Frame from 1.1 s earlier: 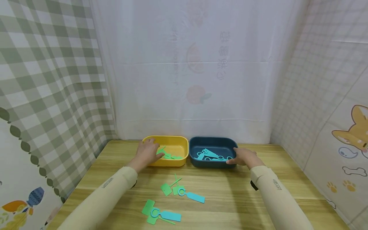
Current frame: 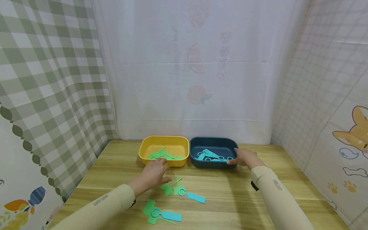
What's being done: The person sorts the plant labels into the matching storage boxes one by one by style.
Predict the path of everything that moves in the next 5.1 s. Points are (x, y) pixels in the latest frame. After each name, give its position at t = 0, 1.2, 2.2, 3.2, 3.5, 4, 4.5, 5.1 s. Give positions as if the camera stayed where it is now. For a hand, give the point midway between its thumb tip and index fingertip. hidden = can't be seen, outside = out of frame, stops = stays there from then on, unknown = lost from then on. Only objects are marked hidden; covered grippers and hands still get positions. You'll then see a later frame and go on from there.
green T-shaped plant label: (167, 189) (167, 184) (167, 182) (169, 175) (169, 173) (166, 165) (161, 155) (160, 149)
left hand: (173, 177) (167, 190) (167, 188) (170, 179) (170, 177) (167, 169) (162, 159) (160, 153)

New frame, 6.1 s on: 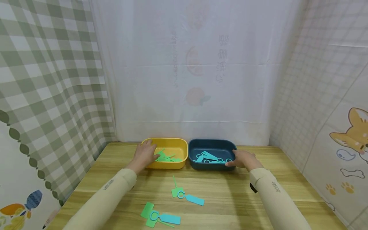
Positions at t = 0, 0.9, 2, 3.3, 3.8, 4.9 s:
blue ring plant label: (166, 218) (166, 218) (166, 218) (171, 210) (172, 202) (179, 179)
left hand: (161, 152) (159, 174) (157, 218) (163, 210) (163, 201) (172, 181)

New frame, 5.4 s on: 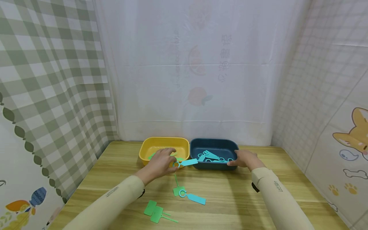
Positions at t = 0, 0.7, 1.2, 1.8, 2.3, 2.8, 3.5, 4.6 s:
blue ring plant label: (187, 163) (194, 152) (199, 151) (199, 154) stops
left hand: (180, 167) (189, 159) (195, 157) (198, 156) (194, 156) (194, 163) (187, 187) (179, 193)

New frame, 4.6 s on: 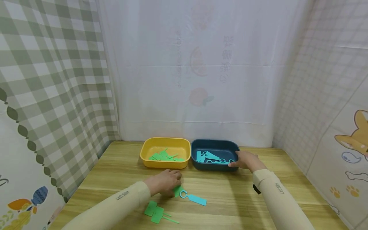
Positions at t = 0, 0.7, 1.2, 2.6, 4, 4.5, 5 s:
green T-shaped plant label: (178, 190) (175, 190) (174, 186) (177, 169) (163, 148) (162, 155) (162, 155)
left hand: (180, 194) (176, 194) (176, 190) (177, 173) (164, 152) (160, 152) (159, 152)

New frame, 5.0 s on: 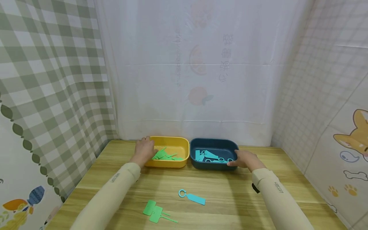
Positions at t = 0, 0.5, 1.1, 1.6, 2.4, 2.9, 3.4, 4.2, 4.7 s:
green T-shaped plant label: (157, 214) (157, 214) (157, 214) (157, 214) (162, 208) (163, 207) (163, 205) (165, 203) (165, 195)
left hand: (158, 151) (161, 153) (163, 177) (165, 210) (163, 213) (166, 211) (166, 211) (166, 207) (168, 198)

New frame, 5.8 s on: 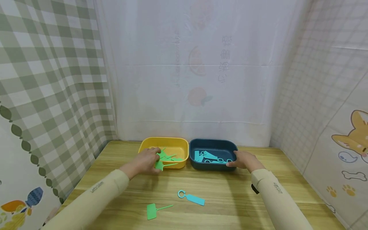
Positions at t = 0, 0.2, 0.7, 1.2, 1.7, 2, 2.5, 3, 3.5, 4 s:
green T-shaped plant label: (160, 165) (160, 162) (156, 154) (155, 151) (156, 151) (160, 155) stops
left hand: (160, 170) (159, 166) (156, 158) (155, 157) (155, 158) (155, 157) (155, 156) (160, 160) (160, 173) (160, 188)

